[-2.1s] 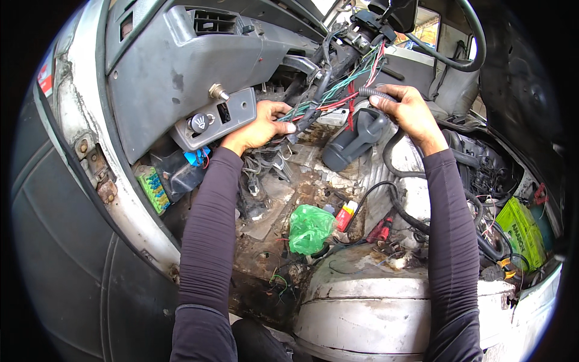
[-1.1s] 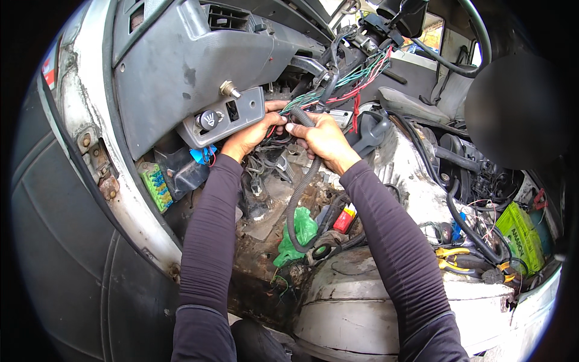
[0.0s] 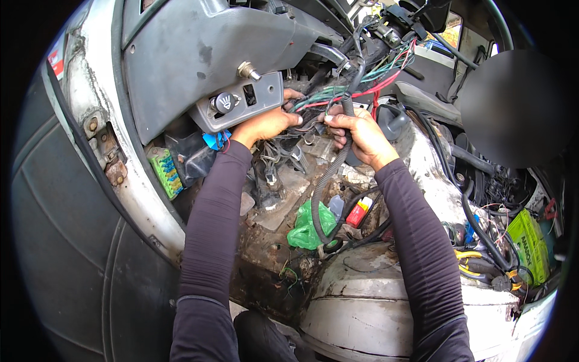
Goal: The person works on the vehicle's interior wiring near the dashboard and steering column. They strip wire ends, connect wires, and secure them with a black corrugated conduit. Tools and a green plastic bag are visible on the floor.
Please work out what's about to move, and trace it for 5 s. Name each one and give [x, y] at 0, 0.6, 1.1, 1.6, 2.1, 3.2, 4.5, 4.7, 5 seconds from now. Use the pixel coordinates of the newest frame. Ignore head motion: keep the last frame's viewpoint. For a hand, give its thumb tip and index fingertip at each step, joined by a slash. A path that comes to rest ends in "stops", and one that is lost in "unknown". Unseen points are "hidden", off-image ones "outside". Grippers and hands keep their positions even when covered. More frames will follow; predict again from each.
black corrugated conduit: [331, 170] [335, 173] [336, 177] [337, 179] [346, 170] [366, 154] [379, 149] [364, 144] [332, 131]
bundle of red and green wires: [348, 89] [347, 86] [344, 83] [348, 85] [370, 84] [370, 84] [329, 104] [328, 104] [321, 114]
left hand: [300, 123]/[301, 99] [303, 99]/[302, 92] [304, 99]/[303, 86] [296, 119]/[294, 99] [290, 142]/[284, 128] [306, 140]/[313, 131] [286, 114]/[297, 117] [289, 116]/[292, 111] [293, 120]/[295, 115]
right hand: [327, 116]/[327, 116] [326, 113]/[327, 115] [319, 122]/[317, 114] [314, 121]/[324, 116] [320, 106]/[307, 89] [315, 102]/[313, 92] [338, 79]/[338, 99] [327, 92]/[325, 91] [323, 107]/[315, 89]

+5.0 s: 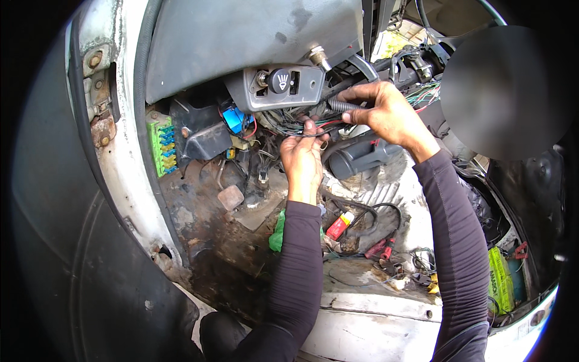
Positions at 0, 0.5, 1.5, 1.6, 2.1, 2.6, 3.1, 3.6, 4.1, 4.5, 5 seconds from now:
black corrugated conduit: [348, 143] [362, 149] [393, 150] [400, 161] [402, 164] [404, 163] [402, 156] [409, 182] [412, 181] [408, 180] [403, 184]
bundle of red and green wires: [335, 123] [330, 121] [365, 116] [365, 116] [387, 82] [398, 85] [405, 88] [405, 86] [404, 85] [405, 92] [396, 102]
left hand: [307, 122]/[308, 117] [300, 123]/[304, 117] [333, 161]/[329, 154] [381, 136]/[373, 113] [402, 92]/[397, 81] [423, 92]/[413, 94] [422, 98]/[413, 97] [418, 98]/[416, 97] [412, 99]/[413, 91] stops
right hand: [347, 117]/[341, 97] [345, 115]/[338, 99] [441, 104]/[439, 100] [454, 113]/[445, 109] [426, 119]/[419, 111] [424, 116]/[419, 107] [422, 119]/[418, 112] [421, 115]/[423, 107] [420, 110]/[421, 100] [420, 110]/[421, 99] [418, 118]/[418, 100]

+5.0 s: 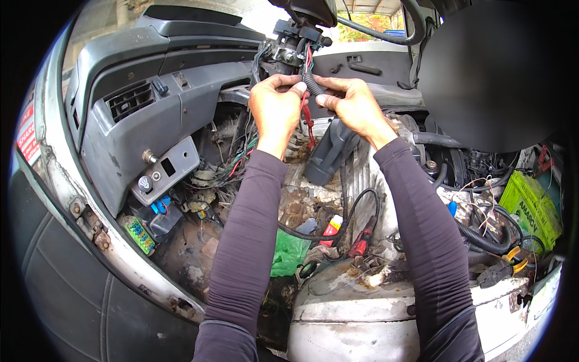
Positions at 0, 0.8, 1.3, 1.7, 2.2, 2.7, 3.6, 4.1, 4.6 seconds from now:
black corrugated conduit: [344, 172] [347, 156] [343, 166] [345, 168] [349, 172] [353, 182] [344, 162] [336, 152] [347, 119]
bundle of red and green wires: [303, 95] [252, 152] [254, 148] [291, 120] [283, 124] [285, 123] [246, 153] [253, 152] [254, 149]
left hand: [302, 86]/[301, 79] [305, 90]/[303, 85] [312, 89]/[311, 84] [297, 62]/[290, 46] [296, 61]/[298, 37] [291, 61]/[307, 44] [309, 90]/[302, 83] [304, 87]/[300, 87] [306, 77]/[304, 81]
right hand: [317, 100]/[312, 82] [314, 80]/[310, 74] [311, 66]/[313, 73] [307, 74]/[309, 72] [304, 80]/[309, 73] [303, 80]/[308, 74] [310, 97]/[308, 77] [311, 80]/[310, 69] [328, 45]/[327, 45]

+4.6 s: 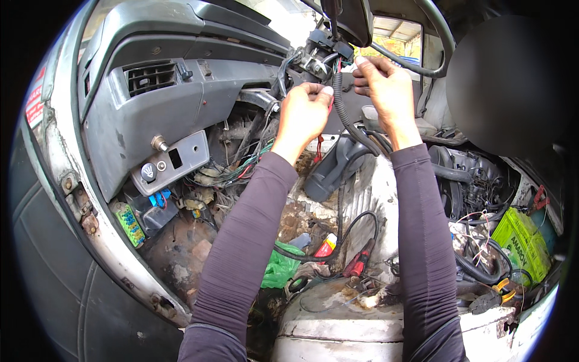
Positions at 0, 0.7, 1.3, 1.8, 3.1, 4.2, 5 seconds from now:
black corrugated conduit: [362, 140] [362, 149] [357, 152] [354, 151] [350, 154] [361, 150] [376, 147]
bundle of red and green wires: [262, 156] [317, 125] [261, 157] [262, 157] [259, 158] [271, 148] [275, 148]
left hand: [329, 91]/[325, 95] [337, 74]/[340, 80] [337, 77]/[329, 82] [329, 83]/[329, 76] [334, 81]/[331, 76] stops
right hand: [358, 64]/[355, 64] [343, 86]/[339, 74] [340, 96]/[343, 85] [335, 93]/[334, 85] [340, 83]/[337, 78] [335, 76]/[345, 82] [341, 91]/[335, 81]

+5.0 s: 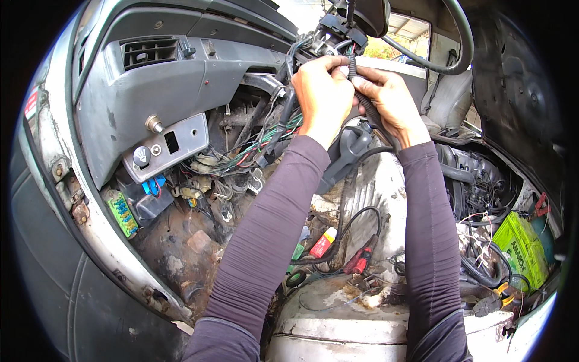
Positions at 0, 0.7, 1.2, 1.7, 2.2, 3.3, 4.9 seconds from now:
black corrugated conduit: [385, 140] [382, 142] [383, 141] [375, 147] [383, 146] [380, 166] [384, 190]
bundle of red and green wires: [279, 136] [273, 138] [275, 137] [258, 146] [262, 141] [255, 149] [257, 150]
left hand: [344, 68]/[345, 62] [340, 70]/[338, 64] [341, 72]/[338, 67] [336, 70]/[333, 65] [336, 74]/[332, 67] [328, 92]/[322, 72] [318, 108]/[315, 97]
right hand: [352, 80]/[345, 70] [350, 66]/[343, 73] [348, 67]/[342, 72] [342, 73]/[335, 78] [344, 86]/[340, 80] [339, 103]/[339, 83] [332, 119]/[332, 104]

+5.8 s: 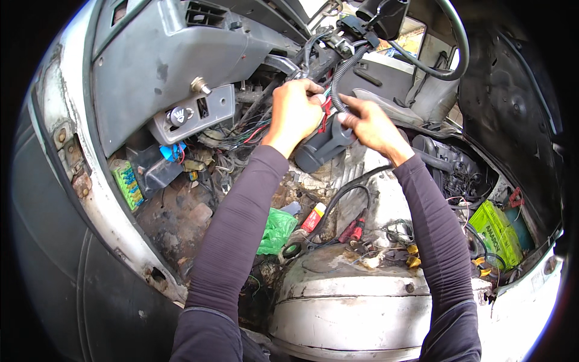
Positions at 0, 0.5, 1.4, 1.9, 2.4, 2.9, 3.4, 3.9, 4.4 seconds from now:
black corrugated conduit: [385, 167] [366, 173] [355, 187] [353, 187] [351, 187] [349, 186] [352, 186] [334, 190] [295, 193]
bundle of red and green wires: [262, 129] [258, 131] [257, 129] [252, 126] [257, 127] [257, 126] [238, 133] [254, 133] [260, 127]
left hand: [321, 97]/[320, 89] [315, 101]/[318, 92] [296, 110]/[300, 92] [299, 116]/[302, 100] [302, 133]/[303, 91] [289, 131]/[296, 96] [290, 124]/[295, 104] [305, 131]/[301, 114] [275, 161]/[286, 152]
right hand: [337, 117]/[337, 101] [319, 123]/[326, 103] [315, 122]/[315, 120] [317, 129]/[324, 115] [311, 140]/[312, 116] [317, 134]/[313, 118] [319, 136]/[316, 118] [310, 137]/[310, 125] [281, 139]/[285, 141]

